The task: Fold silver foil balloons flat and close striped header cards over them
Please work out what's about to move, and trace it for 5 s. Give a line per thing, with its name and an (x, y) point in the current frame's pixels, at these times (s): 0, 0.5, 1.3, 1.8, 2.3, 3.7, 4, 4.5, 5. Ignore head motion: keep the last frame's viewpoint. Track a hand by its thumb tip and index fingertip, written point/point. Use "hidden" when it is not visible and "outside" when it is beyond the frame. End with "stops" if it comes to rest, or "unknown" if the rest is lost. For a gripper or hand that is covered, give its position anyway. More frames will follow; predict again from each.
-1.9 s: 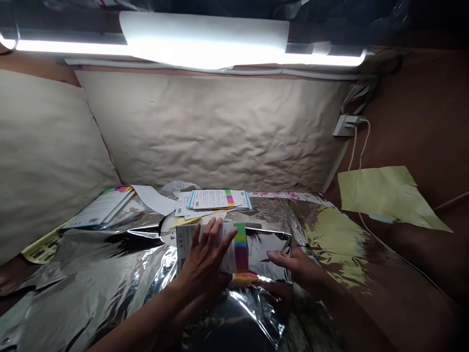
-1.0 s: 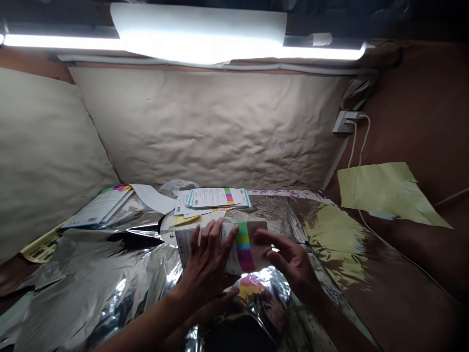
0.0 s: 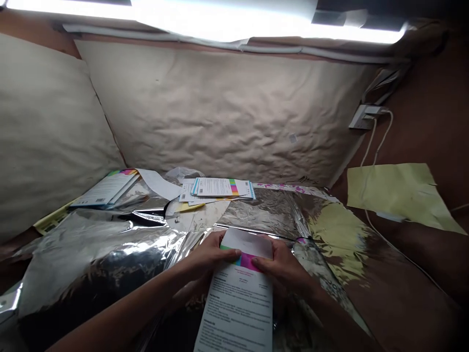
striped header card pack with folded foil balloon: (238, 298) (250, 318) (256, 329) (254, 338) (260, 348) (231, 294) (228, 294) (239, 277) (259, 262)
left hand: (243, 254)/(245, 245) (229, 269)/(234, 256) (232, 271)/(246, 267) (238, 280)/(248, 284) (234, 314)/(252, 288) (229, 255)/(228, 245) (231, 253)/(229, 244) (226, 233)/(226, 245) (223, 251)/(225, 225)
right hand: (252, 259)/(246, 244) (255, 261)/(243, 255) (254, 295)/(251, 285) (256, 291)/(254, 297) (254, 288)/(255, 281) (240, 244)/(236, 244) (241, 244)/(239, 238) (248, 232)/(248, 246) unknown

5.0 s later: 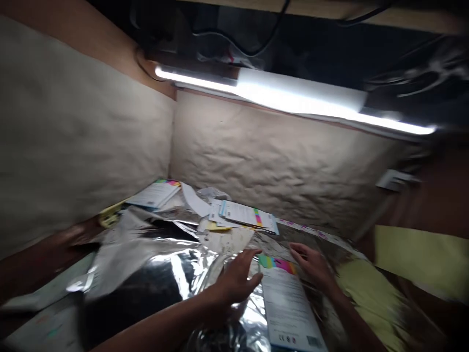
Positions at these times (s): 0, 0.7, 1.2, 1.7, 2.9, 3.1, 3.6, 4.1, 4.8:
yellow sticker sheet: (425, 259) outside (323, 332) (283, 338) (281, 319) (291, 312) (293, 314) (286, 309) (272, 289)
left hand: (259, 281)/(260, 254) (266, 304)/(276, 281) (270, 258)/(283, 262) (275, 282)/(272, 285) (262, 257)/(256, 259) (266, 261)/(257, 262) (268, 262)/(261, 267) (267, 255)/(263, 264) (257, 238)/(257, 248)

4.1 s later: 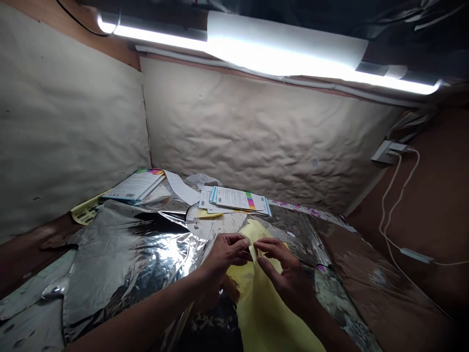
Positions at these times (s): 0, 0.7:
yellow sticker sheet: (270, 296) (257, 277)
left hand: (253, 241)/(249, 250) (241, 224)/(243, 234)
right hand: (261, 258)/(254, 246) (241, 228)/(235, 228)

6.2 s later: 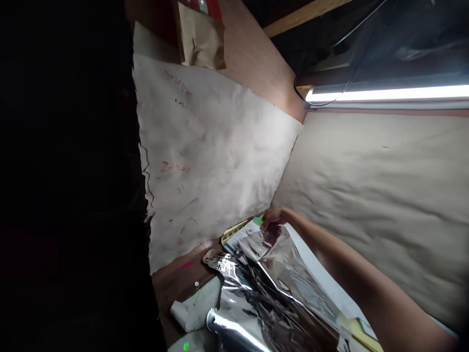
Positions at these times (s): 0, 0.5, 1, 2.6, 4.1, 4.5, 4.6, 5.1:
striped header card pack: (248, 233) (252, 222) (256, 211) hidden hidden hidden hidden hidden

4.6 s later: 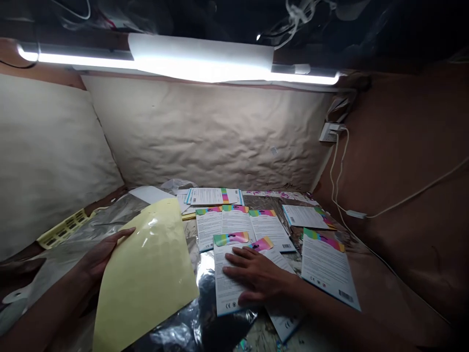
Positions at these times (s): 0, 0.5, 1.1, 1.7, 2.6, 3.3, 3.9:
yellow sticker sheet: (147, 274) (147, 276) (204, 247) (195, 247) (179, 272) (194, 276) (205, 273)
left hand: (143, 235)/(150, 241) (141, 226)/(145, 222) (175, 222)/(175, 212) (177, 225)/(165, 202) (170, 219)/(175, 222) unknown
right hand: (241, 307)/(223, 270) (235, 247)/(232, 227) (206, 215)/(205, 215) (186, 227)/(179, 210) (179, 225)/(171, 220) (182, 231)/(173, 232) (183, 228)/(179, 226)

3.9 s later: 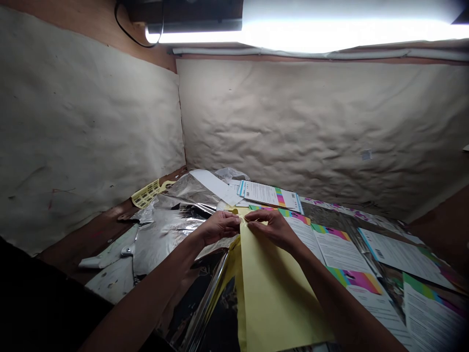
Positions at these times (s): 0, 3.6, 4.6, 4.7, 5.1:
yellow sticker sheet: (275, 286) (238, 252) (241, 259) (243, 260) (247, 265)
left hand: (243, 221)/(243, 224) (227, 207)/(222, 210) (229, 210)/(227, 212) (232, 213)/(229, 214) (234, 216)/(232, 216)
right hand: (249, 224)/(244, 220) (302, 215)/(302, 218) (301, 227)/(293, 223) (298, 224)/(294, 222) (253, 214)/(259, 198)

